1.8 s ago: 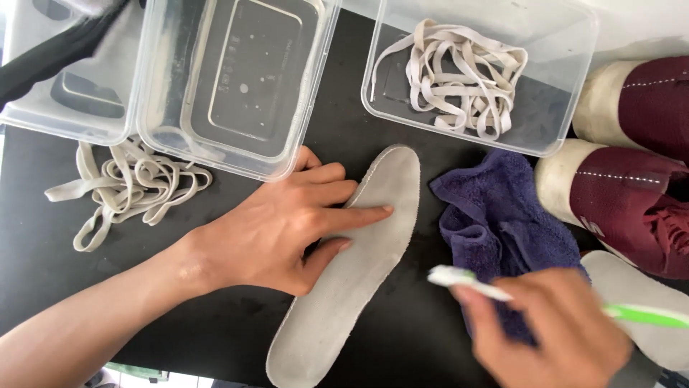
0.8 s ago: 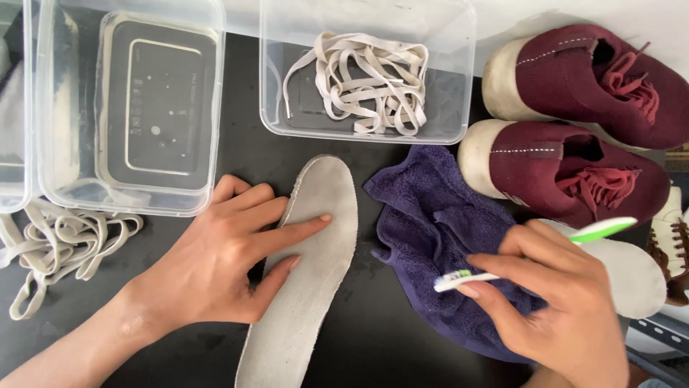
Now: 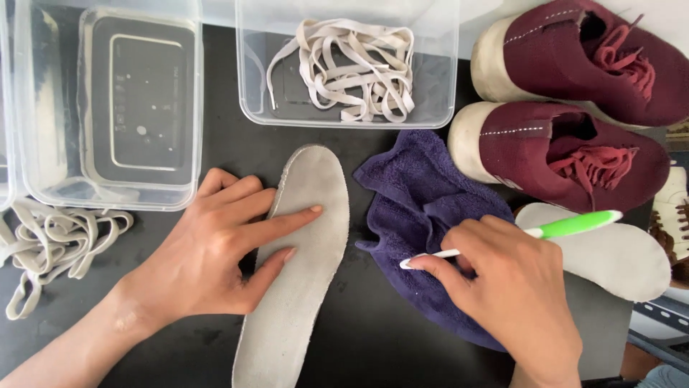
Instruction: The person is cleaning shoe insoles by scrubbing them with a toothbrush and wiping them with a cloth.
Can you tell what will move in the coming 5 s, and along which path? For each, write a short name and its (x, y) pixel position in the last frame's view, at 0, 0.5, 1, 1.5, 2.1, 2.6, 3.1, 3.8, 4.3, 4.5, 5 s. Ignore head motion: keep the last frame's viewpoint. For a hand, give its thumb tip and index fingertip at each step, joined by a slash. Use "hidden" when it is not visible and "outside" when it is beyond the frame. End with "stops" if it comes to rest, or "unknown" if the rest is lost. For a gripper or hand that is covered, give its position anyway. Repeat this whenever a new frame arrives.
green and white toothbrush: (512, 239) (455, 257) (431, 254) (404, 273) (403, 286) (405, 280) (383, 296) (404, 269) (433, 264) (400, 270) (410, 275)
light grey insole: (293, 268) (284, 275) (287, 272) (286, 274) (286, 278) (286, 278) (287, 277) (285, 276) (288, 243) (304, 252) (290, 271)
purple cloth: (437, 231) (430, 217) stops
left hand: (296, 245)/(319, 213) (294, 251)/(316, 212) (307, 283)/(318, 205) (306, 282)/(316, 207) (305, 281)/(315, 207) (304, 280)/(315, 207) (303, 281)/(314, 208) (303, 279)/(314, 207) (297, 259)/(297, 192) (294, 290)/(320, 233) (266, 290)/(311, 273)
right hand: (410, 254)/(465, 269) (370, 290)/(386, 276) (331, 283)/(360, 280) (315, 315)/(348, 307) (308, 323)/(350, 326) (305, 326)/(347, 328) (294, 339)/(335, 339) (308, 315)/(344, 313) (335, 300)/(367, 289) (314, 313)/(345, 302) (319, 328)/(354, 307)

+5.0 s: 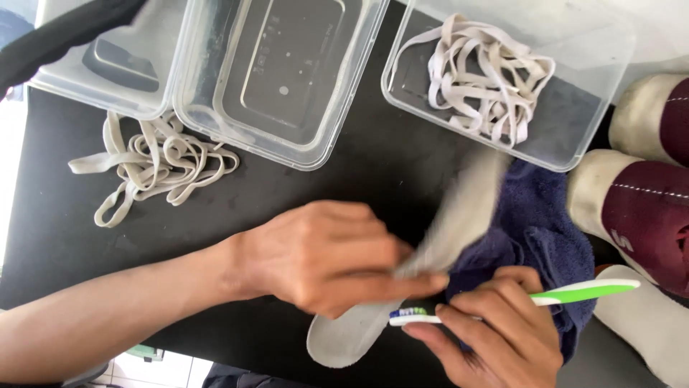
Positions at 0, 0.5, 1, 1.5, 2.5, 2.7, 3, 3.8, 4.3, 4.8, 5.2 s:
green and white toothbrush: (516, 302) (504, 286) (534, 287) (511, 285) (547, 282) (548, 284) (543, 282) (488, 287) (505, 279) (489, 281) (491, 278)
light grey insole: (420, 264) (411, 221) (429, 211) (431, 205) stops
left hand: (392, 276)/(440, 272) (372, 303)/(439, 186) (374, 333)/(434, 194) (390, 328)/(424, 258) (386, 319)/(433, 249) (385, 319)/(433, 248) (386, 322)/(432, 246) (383, 332)/(430, 244) (380, 329)/(425, 247) (382, 327)/(428, 243) (375, 326)/(431, 242)
right hand: (402, 324)/(439, 314) (401, 296)/(433, 293) (424, 275)/(451, 280) (416, 302)/(452, 308) (426, 293)/(459, 304) (427, 291)/(461, 306) (420, 291)/(450, 299) (389, 308)/(422, 312) (399, 280)/(431, 290) (387, 297)/(418, 305) (383, 283)/(416, 299)

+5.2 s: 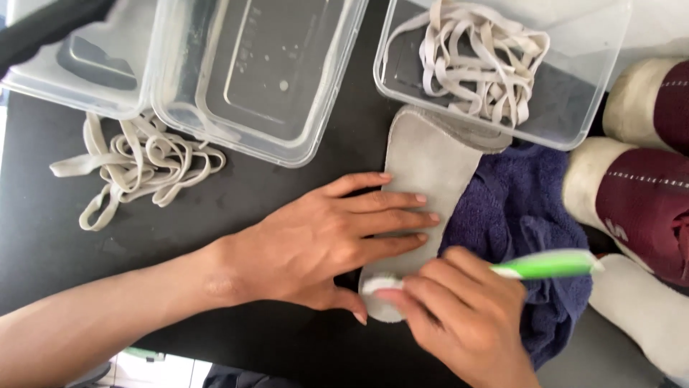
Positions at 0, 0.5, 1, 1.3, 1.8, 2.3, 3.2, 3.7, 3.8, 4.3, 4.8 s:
green and white toothbrush: (481, 274) (499, 281) (517, 278) (525, 280) (574, 295) (606, 308) (615, 273) (539, 258) (530, 258) (474, 274) (502, 266)
left hand: (367, 325)/(422, 239) (376, 329)/(424, 240) (382, 329)/(423, 241) (381, 327)/(424, 239) (380, 323)/(420, 243) (379, 326)/(429, 236) (374, 320)/(439, 230) (414, 354)/(451, 244) (415, 332)/(458, 255) (363, 322)/(433, 250) (347, 319)/(426, 253)
right hand: (373, 282)/(407, 297) (398, 302)/(434, 312) (418, 300)/(454, 306) (417, 282)/(452, 295) (432, 259)/(463, 276) (453, 244)/(484, 272) (486, 218)/(516, 243) (424, 285)/(472, 290) (422, 288)/(464, 289) (378, 309)/(418, 304) (388, 289)/(430, 293)

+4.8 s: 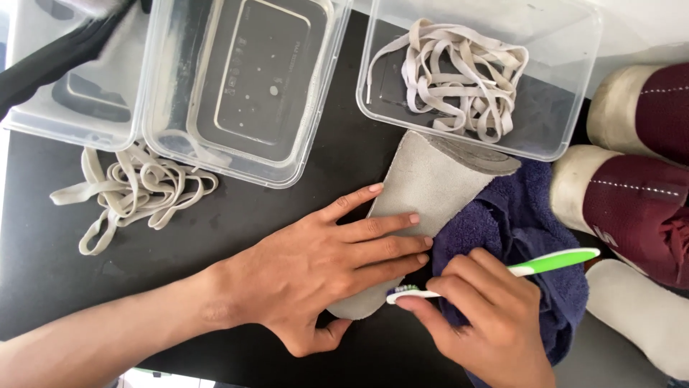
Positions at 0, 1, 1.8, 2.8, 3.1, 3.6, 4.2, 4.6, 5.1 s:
green and white toothbrush: (494, 275) (507, 275) (487, 283) (479, 282) (504, 280) (459, 288) (524, 277) (530, 274) (485, 289)
left hand: (343, 331)/(419, 263) (362, 329)/(419, 254) (362, 325)/(424, 241) (365, 320)/(424, 240) (366, 320)/(423, 242) (370, 321)/(423, 240) (364, 323)/(422, 240) stops
right hand: (382, 300)/(425, 303) (395, 286)/(437, 298) (384, 283)/(428, 296) (381, 281)/(426, 299) (394, 273)/(434, 292) (368, 294)/(408, 303) (411, 259)/(449, 282) (415, 255)/(454, 277) (382, 281)/(427, 301)

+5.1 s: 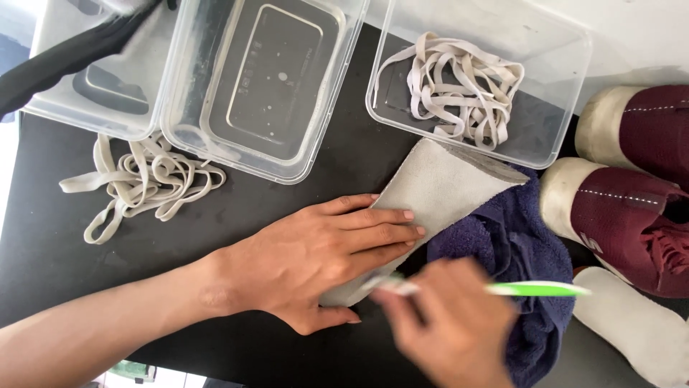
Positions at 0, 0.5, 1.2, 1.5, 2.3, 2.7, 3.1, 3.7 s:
green and white toothbrush: (477, 288) (440, 294) (499, 279) (456, 281) (516, 288) (484, 270) (473, 279) (499, 276)
left hand: (359, 320)/(415, 242) (355, 326)/(418, 239) (336, 325)/(411, 245) (343, 323)/(414, 241) (339, 344)/(408, 250) (333, 337)/(405, 255) (333, 334)/(407, 254) (335, 330)/(404, 255)
right hand: (379, 279)/(421, 300) (346, 302)/(392, 314) (385, 269)/(425, 292) (363, 288)/(404, 304) (404, 273)/(435, 291) (395, 272)/(413, 290) (383, 279)/(403, 295) (397, 273)/(413, 289)

